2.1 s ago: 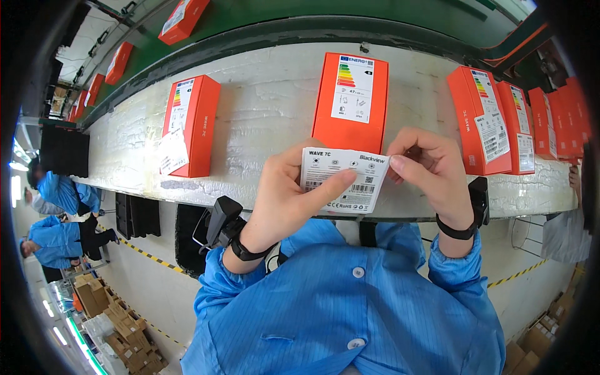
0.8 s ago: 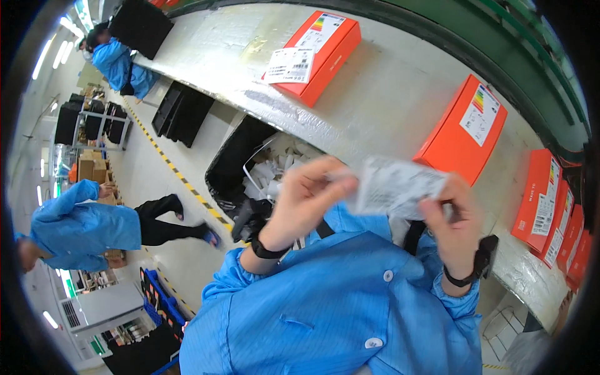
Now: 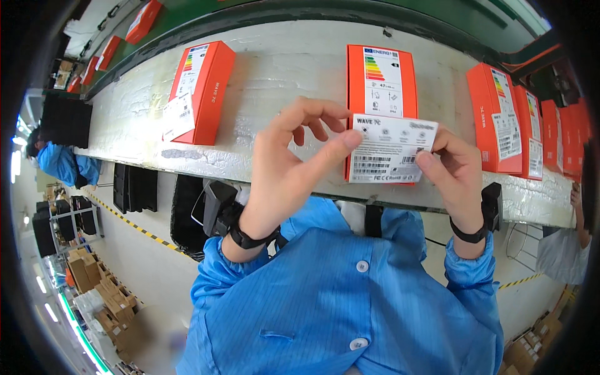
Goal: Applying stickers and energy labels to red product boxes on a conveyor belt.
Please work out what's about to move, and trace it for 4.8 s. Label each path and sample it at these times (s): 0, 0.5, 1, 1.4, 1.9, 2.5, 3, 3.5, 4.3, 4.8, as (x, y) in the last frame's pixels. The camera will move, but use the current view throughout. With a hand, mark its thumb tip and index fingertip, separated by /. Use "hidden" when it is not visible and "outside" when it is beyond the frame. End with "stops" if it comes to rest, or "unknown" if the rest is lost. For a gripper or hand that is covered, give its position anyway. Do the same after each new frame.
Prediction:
red phone box: (382, 108) (382, 108) (382, 108) (382, 108) (382, 108) (380, 114) (404, 149) outside stops
red phone box: outside outside outside outside outside outside outside outside (384, 123) (384, 123)
white barcode sticker: (392, 149) (391, 142) (384, 147) (386, 148) (387, 148) (380, 148) (380, 148) (380, 148) hidden hidden
white barcode sticker: hidden hidden hidden hidden hidden hidden outside outside (396, 141) (372, 176)
left hand: (355, 144)/(346, 121) (358, 152)/(348, 150) (353, 154)/(342, 158) (355, 157)/(340, 160) (355, 157)/(341, 158) (374, 69)/(354, 41) (352, 98)/(336, 92) outside (395, 190)/(358, 105) (389, 171)/(383, 155)
right hand: (417, 158)/(419, 155) (408, 149)/(415, 158) (402, 152)/(411, 161) (404, 150)/(410, 160) (404, 155)/(411, 163) (418, 124)/(441, 116) (396, 193)/(374, 127) (457, 13)/outside (413, 142)/(405, 136) (426, 159)/(417, 156)

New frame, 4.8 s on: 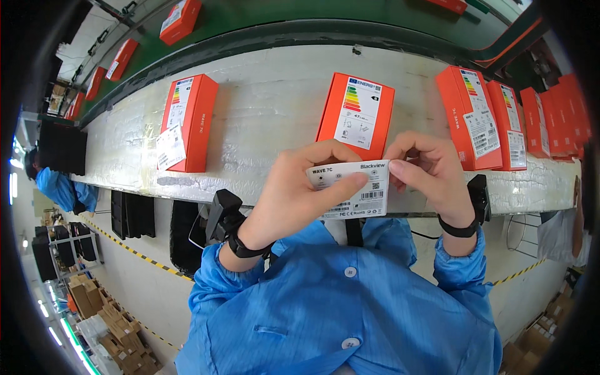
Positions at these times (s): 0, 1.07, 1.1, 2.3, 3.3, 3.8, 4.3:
red phone box: (355, 120) (355, 120) (355, 120) (355, 120) (355, 120) (355, 120) (364, 155)
white barcode sticker: (350, 189) (331, 162) (333, 164) (357, 175) (360, 174) (360, 173) (390, 179)
left hand: (360, 184)/(355, 170) (191, 225)/(169, 221) (189, 222)/(164, 219) (334, 169)/(327, 173) (333, 171)/(322, 173) (332, 170)/(307, 174) (321, 128)/(295, 131)
right hand: (395, 168)/(388, 166) (362, 209)/(363, 169) (365, 213)/(368, 173) (381, 170)/(391, 181) (381, 172)/(390, 180) (378, 175)/(396, 183) (392, 191)/(411, 136)

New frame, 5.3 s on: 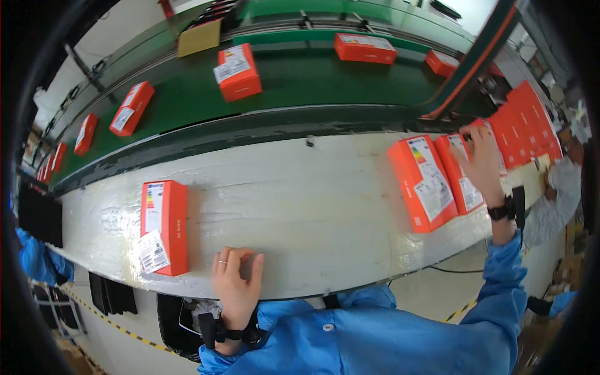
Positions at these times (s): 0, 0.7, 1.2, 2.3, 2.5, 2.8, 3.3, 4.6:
red phone box: (239, 72) (239, 72) (261, 66) (300, 228) stops
red phone box: (461, 172) (352, 75) (340, 49) (340, 49) hidden hidden hidden hidden
white barcode sticker: (232, 67) (232, 67) (253, 60) (296, 284) (301, 281) (313, 285) (262, 314) (309, 263)
left hand: (262, 256)/(252, 253) (294, 256)/(286, 243) (297, 258)/(291, 246) (318, 266)/(305, 240) (313, 276)/(304, 263) (325, 288)/(323, 264) (243, 308)/(236, 324) (291, 274)/(284, 277)
right hand: (456, 149)/(465, 132) (367, 93)/(345, 60) (258, 78)/(270, 51) (336, 263)/(333, 221) (339, 254)/(329, 245) (331, 269)/(318, 265) (340, 262)/(347, 261) (331, 257)/(340, 260)

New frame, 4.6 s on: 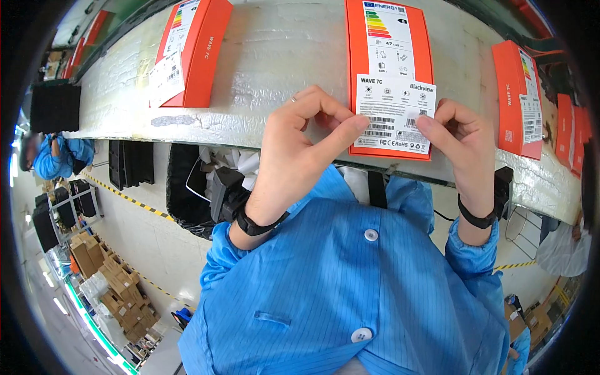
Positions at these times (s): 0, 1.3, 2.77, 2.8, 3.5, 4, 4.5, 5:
red phone box: outside outside outside outside outside (389, 62) stops
white barcode sticker: outside outside outside outside (393, 1) (414, 105) (389, 108) (413, 148)
right hand: (420, 122)/(425, 132) (412, 130)/(422, 135) outside outside (382, 43)/outside (423, 118)/(440, 53) (461, 109)/(447, 107) (432, 138)/(416, 127)

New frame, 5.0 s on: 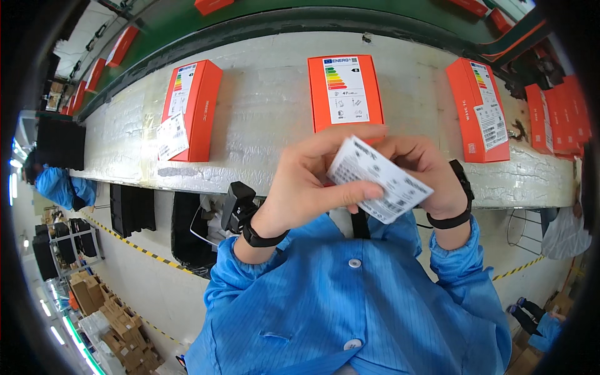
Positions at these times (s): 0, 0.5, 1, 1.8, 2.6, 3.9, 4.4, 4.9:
red phone box: (346, 103) (346, 103) (346, 103) (346, 103) (346, 103) (397, 83) outside outside
red phone box: (214, 5) (214, 5) (214, 5) (214, 5) (214, 5) (214, 5) (214, 5) outside
white barcode sticker: (379, 180) (344, 173) (373, 132) (355, 151) (358, 151) hidden outside outside
left hand: (375, 185)/(374, 139) (328, 190)/(298, 204) (266, 178)/(252, 168) (326, 157)/(319, 167) (326, 156)/(317, 166) (298, 127)/(283, 116) outside outside
right hand: (382, 169)/(370, 162) (385, 166)/(388, 167) (404, 143)/(411, 139) (382, 148)/(387, 154) (384, 155)/(391, 160) (425, 131)/(392, 73) outside outside

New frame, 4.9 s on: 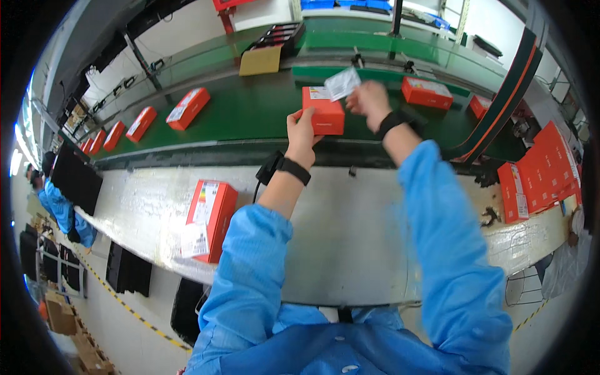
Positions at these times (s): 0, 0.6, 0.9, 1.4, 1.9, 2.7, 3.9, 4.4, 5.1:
red phone box: (322, 111) (331, 240) stops
white barcode sticker: (342, 83) (330, 281) (329, 286) (324, 297) (323, 296) (324, 276) (341, 267) stops
left hand: (313, 108)/(306, 110) (346, 279)/(344, 262) (345, 283)/(345, 261) (340, 293)/(348, 274) (339, 295)/(345, 268) (206, 297)/(197, 298) (324, 273)/(316, 277) (323, 274)/(316, 277) (313, 244)/(290, 250)
right hand: (351, 87)/(350, 90) (360, 274)/(352, 269) (373, 264)/(367, 264) (360, 278)/(346, 279) (357, 277)/(347, 278) (339, 300)/(342, 275) (360, 261)/(367, 267) (359, 262)/(365, 268) (360, 250)/(380, 249)

